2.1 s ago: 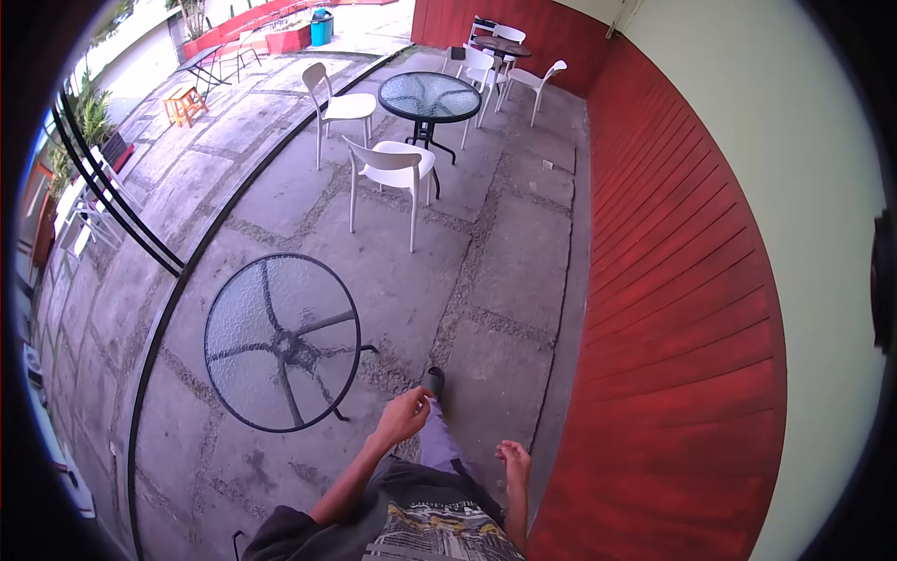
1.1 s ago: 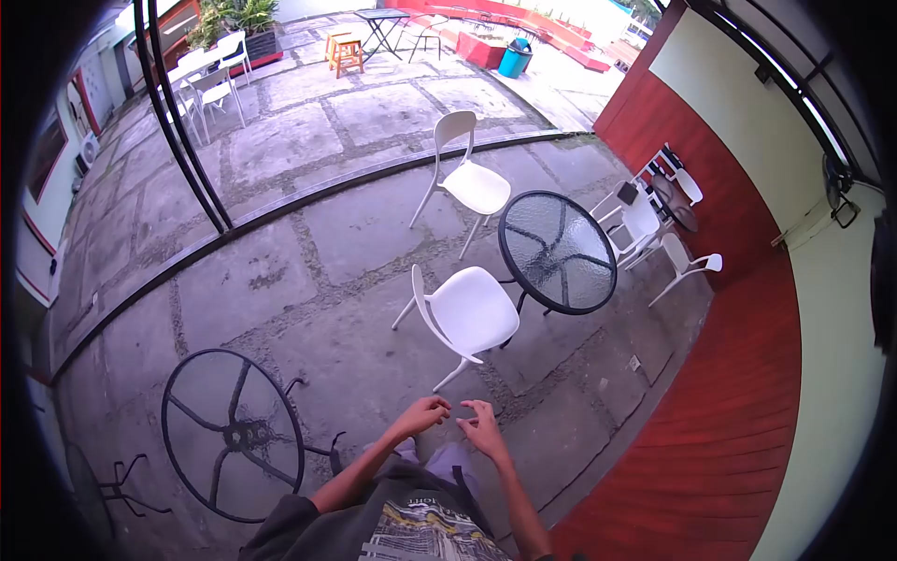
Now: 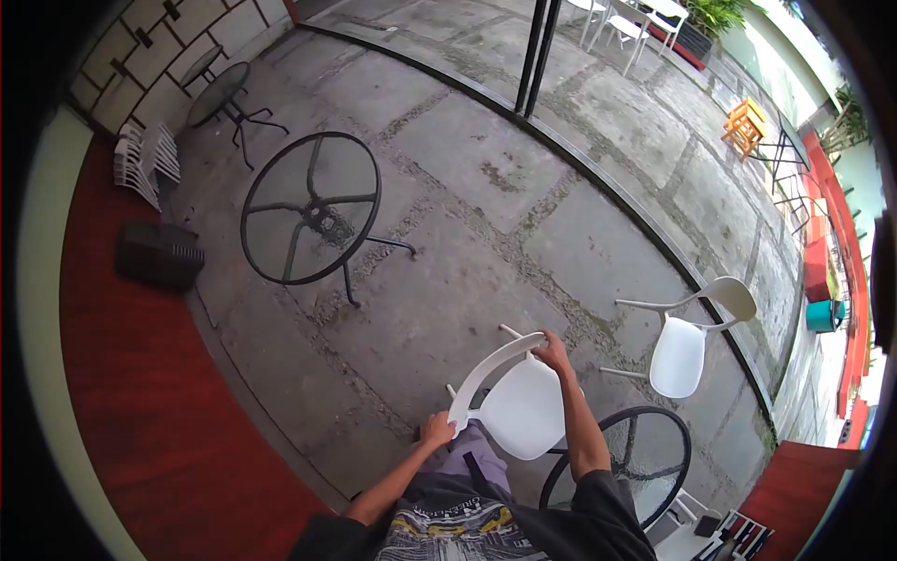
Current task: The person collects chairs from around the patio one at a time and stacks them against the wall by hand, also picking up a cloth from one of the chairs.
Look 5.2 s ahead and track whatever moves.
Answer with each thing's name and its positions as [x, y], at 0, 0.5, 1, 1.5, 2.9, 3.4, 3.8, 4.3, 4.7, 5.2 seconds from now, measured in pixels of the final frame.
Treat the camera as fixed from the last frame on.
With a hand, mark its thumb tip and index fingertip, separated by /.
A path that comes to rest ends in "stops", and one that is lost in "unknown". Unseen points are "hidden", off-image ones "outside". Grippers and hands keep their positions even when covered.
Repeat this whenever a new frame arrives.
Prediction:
white plastic chair: [519, 403] [519, 407] [507, 450] [375, 462] [151, 394] [123, 321] [123, 239] [118, 194] [125, 158] [133, 131]
left hand: [454, 424]/[447, 417] [447, 456]/[444, 455] [404, 546]/[400, 542] outside [89, 438]/[96, 438] [66, 344]/[72, 344] [68, 250]/[76, 254] [78, 201]/[81, 206] [89, 161]/[90, 161] [109, 126]/[108, 125]
right hand: [534, 350]/[538, 332] [528, 362]/[522, 357] [516, 483]/[505, 474] [287, 493]/[282, 495] [99, 366]/[111, 359] [76, 290]/[88, 286] [96, 196]/[105, 196] [98, 152]/[107, 153] [119, 122]/[121, 116] [135, 85]/[140, 83]

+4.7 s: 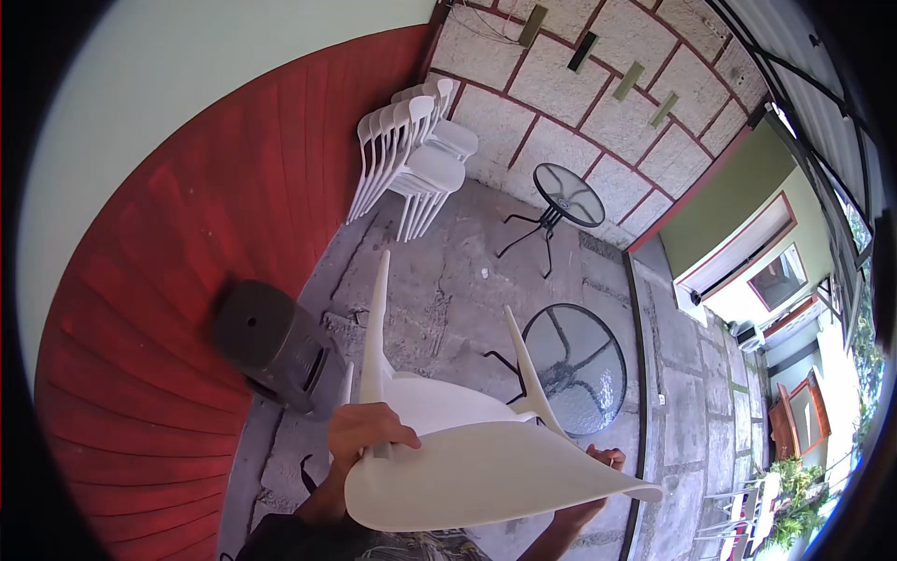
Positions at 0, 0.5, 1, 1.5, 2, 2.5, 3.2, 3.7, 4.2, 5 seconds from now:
white plastic chair: [451, 428] [498, 263] [459, 204] [423, 186] [394, 194] [377, 200] [367, 202] [364, 208] [368, 223] [368, 223]
left hand: [414, 466]/[411, 442] [522, 220]/[523, 201] [444, 151]/[439, 150] [399, 160]/[394, 158] [361, 171]/[361, 178] [338, 171]/[334, 179] [322, 174]/[319, 182] [321, 187]/[316, 194] [398, 259]/[399, 263] [411, 326]/[409, 328]
right hand: [593, 467]/[608, 449] [638, 265]/[634, 265] [529, 137]/[529, 141] [443, 117]/[445, 120] [387, 129]/[387, 132] [365, 134]/[365, 138] [349, 141]/[349, 143] [347, 146]/[346, 147] [422, 203]/[423, 207] [367, 245]/[366, 248]

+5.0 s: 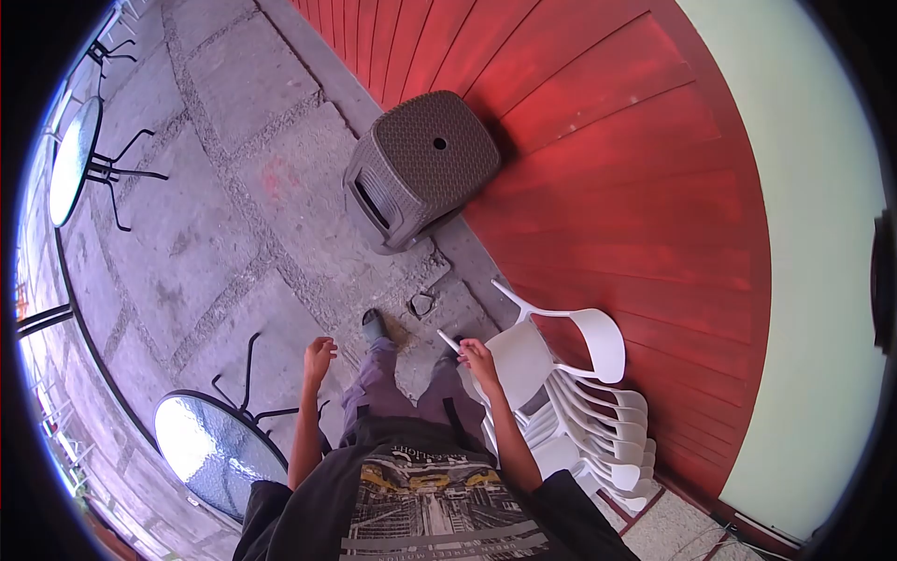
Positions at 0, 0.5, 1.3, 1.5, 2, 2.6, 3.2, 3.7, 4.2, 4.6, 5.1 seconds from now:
white plastic chair: [519, 360] [519, 360] [528, 363] [528, 367] [542, 364] [551, 367] [531, 363] [531, 363] hidden hidden hidden
left hand: [329, 341]/[333, 339] [340, 360]/[343, 358] [464, 418]/[462, 414] [469, 419]/[466, 416] [473, 418]/[469, 416] [464, 421]/[459, 419] [401, 392]/[396, 390] [236, 358]/[239, 349] [184, 216]/[190, 213] [131, 91]/[134, 91] [135, 17]/[139, 18]
right hand: [463, 347]/[460, 344] [479, 384]/[477, 379] [623, 367]/[620, 369] [621, 374]/[617, 376] [626, 361]/[621, 363] [625, 363]/[623, 363] [522, 386]/[528, 378] [357, 292]/[354, 288] [297, 161]/[295, 161] [210, 0]/[209, 2] [153, 7]/[153, 10]

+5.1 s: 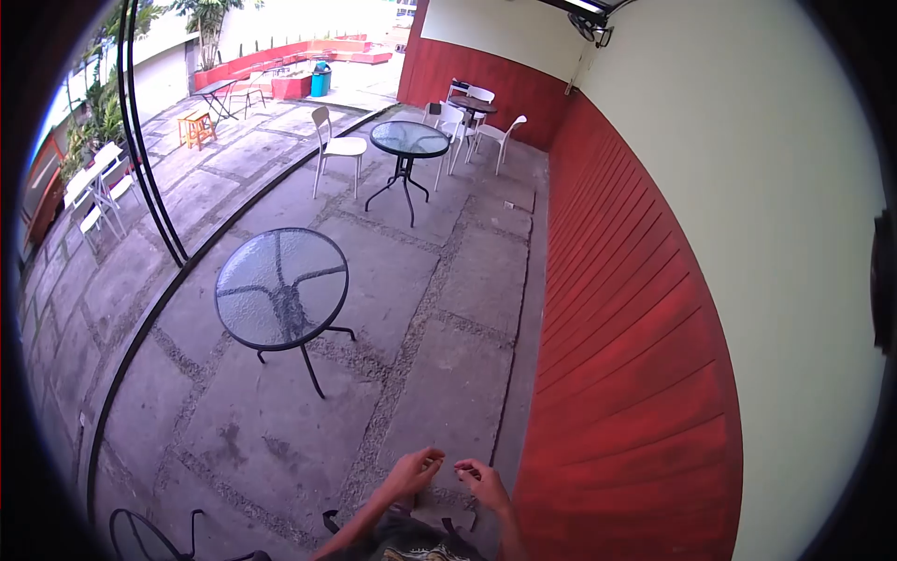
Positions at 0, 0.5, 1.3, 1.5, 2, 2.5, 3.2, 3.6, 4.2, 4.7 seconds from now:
left hand: [438, 463]/[439, 457] [437, 316]/[438, 316] [368, 189]/[368, 191] [369, 154]/[369, 156] [366, 109]/[367, 109] [346, 97]/[346, 98] [317, 109]/[311, 111] [313, 113]/[310, 115] [316, 116]/[317, 121] [314, 118]/[316, 124]
right hand: [460, 472]/[457, 467] [465, 346]/[461, 344] [420, 167]/[419, 167] [411, 156]/[410, 157] [396, 140]/[395, 139] [363, 98]/[363, 99] [330, 86]/[331, 86] [326, 106]/[326, 104] [329, 114]/[328, 116] [307, 109]/[305, 110]

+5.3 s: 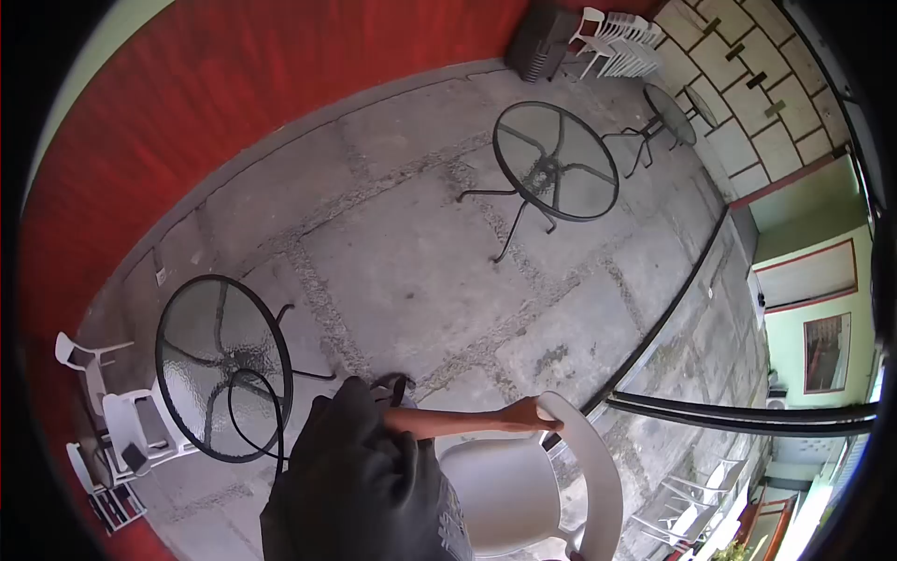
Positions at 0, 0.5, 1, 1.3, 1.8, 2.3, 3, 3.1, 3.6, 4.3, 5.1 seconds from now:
white plastic chair: [512, 495] [586, 413] [643, 361] [667, 317] [706, 259] [730, 218] [699, 131] [692, 121] [670, 71] [655, 32] [645, 17]
left hand: [561, 429]/[559, 417] [625, 358]/[624, 346] [735, 326]/[711, 323] [755, 278]/[727, 276] [777, 230]/[758, 226] [758, 182]/[751, 176] [724, 101]/[718, 99] [722, 93]/[714, 91] [694, 55]/[689, 53] [665, 23]/[662, 21] [647, 7]/[644, 6]
right hand: [545, 514]/[550, 509] [625, 389]/[627, 383] [669, 308]/[668, 303] [686, 263]/[686, 259] [726, 222]/[727, 221] [767, 226]/[768, 226] [715, 113]/[716, 114] [706, 100]/[707, 100] [691, 67]/[692, 69] [685, 39]/[682, 37] [669, 21]/[668, 23]

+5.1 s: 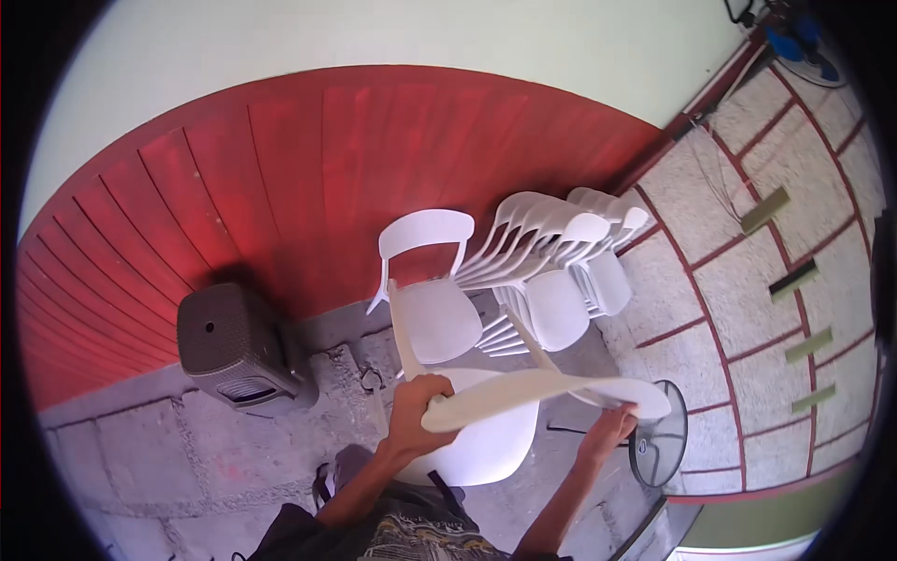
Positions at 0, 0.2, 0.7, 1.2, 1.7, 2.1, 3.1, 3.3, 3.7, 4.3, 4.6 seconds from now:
white plastic chair: [474, 424] [480, 361] [455, 301] [446, 282] [458, 267] [451, 270] [426, 320] [426, 320] [426, 320] [426, 320] hidden
left hand: [467, 418]/[446, 408] [462, 342]/[445, 349] [429, 262]/[425, 265] [411, 242]/[405, 250] [402, 232]/[393, 240] [399, 235]/[391, 242] [403, 387]/[404, 392] [368, 437]/[370, 438] [328, 508]/[326, 500] [271, 549]/[269, 538] [178, 539]/[178, 531]
right hand: [631, 410]/[628, 396] [593, 312]/[591, 308] [522, 235]/[525, 237] [484, 227]/[493, 228] [472, 221]/[481, 223] [468, 232]/[477, 233] [418, 333]/[416, 334] [372, 372]/[370, 372] [303, 440]/[302, 441] [239, 482]/[240, 485] [154, 475]/[157, 477]

